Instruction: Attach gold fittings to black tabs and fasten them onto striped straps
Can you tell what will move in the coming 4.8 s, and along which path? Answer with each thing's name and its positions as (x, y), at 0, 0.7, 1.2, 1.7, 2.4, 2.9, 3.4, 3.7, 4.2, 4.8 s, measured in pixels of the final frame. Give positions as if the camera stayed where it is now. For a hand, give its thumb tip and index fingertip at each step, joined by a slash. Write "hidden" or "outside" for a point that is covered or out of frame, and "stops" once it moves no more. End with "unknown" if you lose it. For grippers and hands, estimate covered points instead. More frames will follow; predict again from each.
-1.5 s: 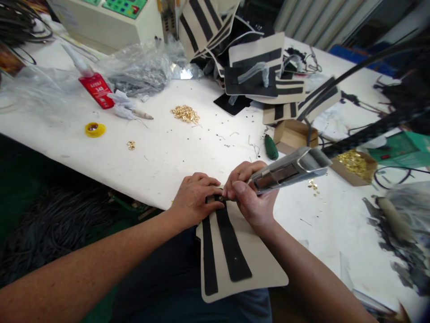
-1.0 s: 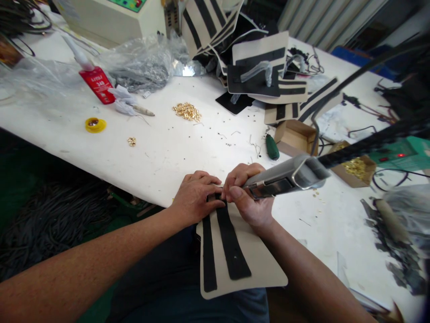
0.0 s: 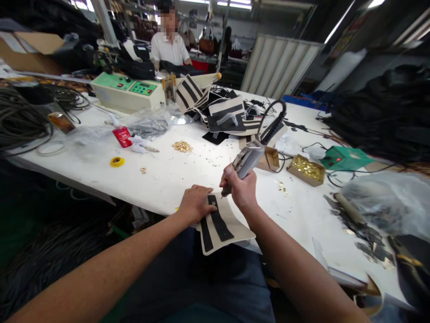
grey electric screwdriver: (242, 166) (245, 199) (249, 199) stops
beige panel with black stripes: (222, 224) (214, 237) (183, 234) (162, 240) (157, 234) (152, 235) (173, 238) (197, 301) outside outside
small gold fitting: hidden hidden hidden hidden (144, 166) (153, 169) (180, 220) (207, 275) (225, 286) (217, 292)
left hand: (215, 207)/(213, 192) (193, 212)/(190, 208) (150, 230)/(146, 221) (163, 233)/(163, 232) (154, 242)/(156, 236) (151, 240)/(152, 236) (165, 237)/(170, 234) (187, 289)/(200, 282) (212, 313)/(224, 305) (204, 318)/(218, 309)
right hand: (224, 167)/(226, 179) (244, 204)/(247, 194) (211, 232)/(210, 233) (146, 218)/(149, 217) (144, 170)/(147, 170) (144, 172)/(146, 173) (179, 230)/(182, 226) (211, 289)/(204, 283) (230, 306)/(225, 287) (223, 299)/(215, 295)

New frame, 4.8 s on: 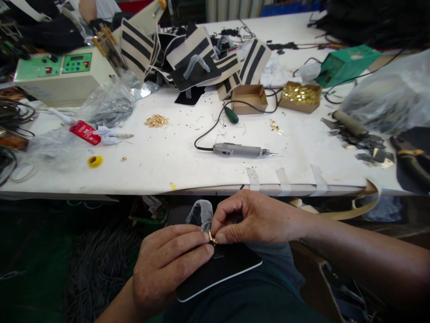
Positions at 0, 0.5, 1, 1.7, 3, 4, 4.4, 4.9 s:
beige panel with black stripes: (218, 266) (216, 262) (221, 266) (220, 265) (226, 269) (229, 259) stops
small gold fitting: (212, 239) (213, 236) (217, 238) (215, 234) (223, 242) (221, 225) (221, 235) (224, 229)
left hand: (201, 262)/(214, 251) (203, 261)/(213, 249) (205, 259)/(214, 250) (204, 252)/(213, 246) (205, 255)/(214, 250) (217, 256)/(221, 246) stops
right hand: (218, 242)/(212, 241) (219, 237)/(215, 241) (220, 244)/(218, 242) (223, 238)/(219, 240) (230, 242)/(224, 252) (225, 229)/(228, 231) (227, 235)/(226, 238) (228, 228)/(232, 232)

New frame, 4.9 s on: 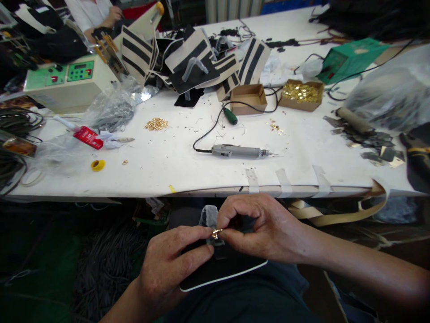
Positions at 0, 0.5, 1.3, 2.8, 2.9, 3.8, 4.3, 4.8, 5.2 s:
beige panel with black stripes: (222, 265) (221, 269) (224, 269) (220, 259) (220, 258) (221, 251) (210, 220) (210, 212) (216, 207)
small gold fitting: (216, 233) (218, 242) (219, 242) (220, 237) (220, 236) (221, 239) hidden hidden hidden
left hand: (207, 262)/(214, 251) (204, 259)/(211, 252) (205, 257)/(212, 253) (209, 250)/(216, 244) (210, 250)/(217, 244) (212, 245)/(221, 246) (216, 190)/(217, 187) (210, 180)/(211, 168) (217, 178)/(217, 174)
right hand: (221, 233)/(224, 236) (226, 240)/(224, 247) (223, 241)/(215, 248) (224, 237)/(216, 240) (225, 237)/(218, 240) (230, 243)/(220, 243) (222, 191)/(229, 196) (221, 174)/(227, 178) (220, 172)/(222, 176)

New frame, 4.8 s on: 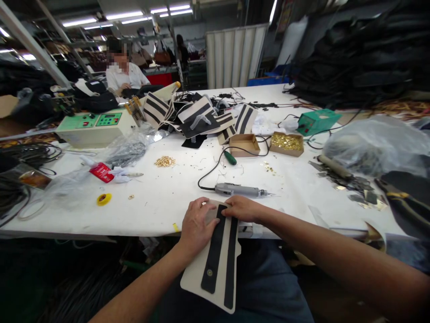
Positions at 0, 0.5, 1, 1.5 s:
beige panel with black stripes: (215, 256) (220, 250) (219, 221) (226, 240)
left hand: (214, 219)/(216, 207) (221, 218)/(220, 213) (225, 216)/(220, 209) (224, 219)/(223, 211)

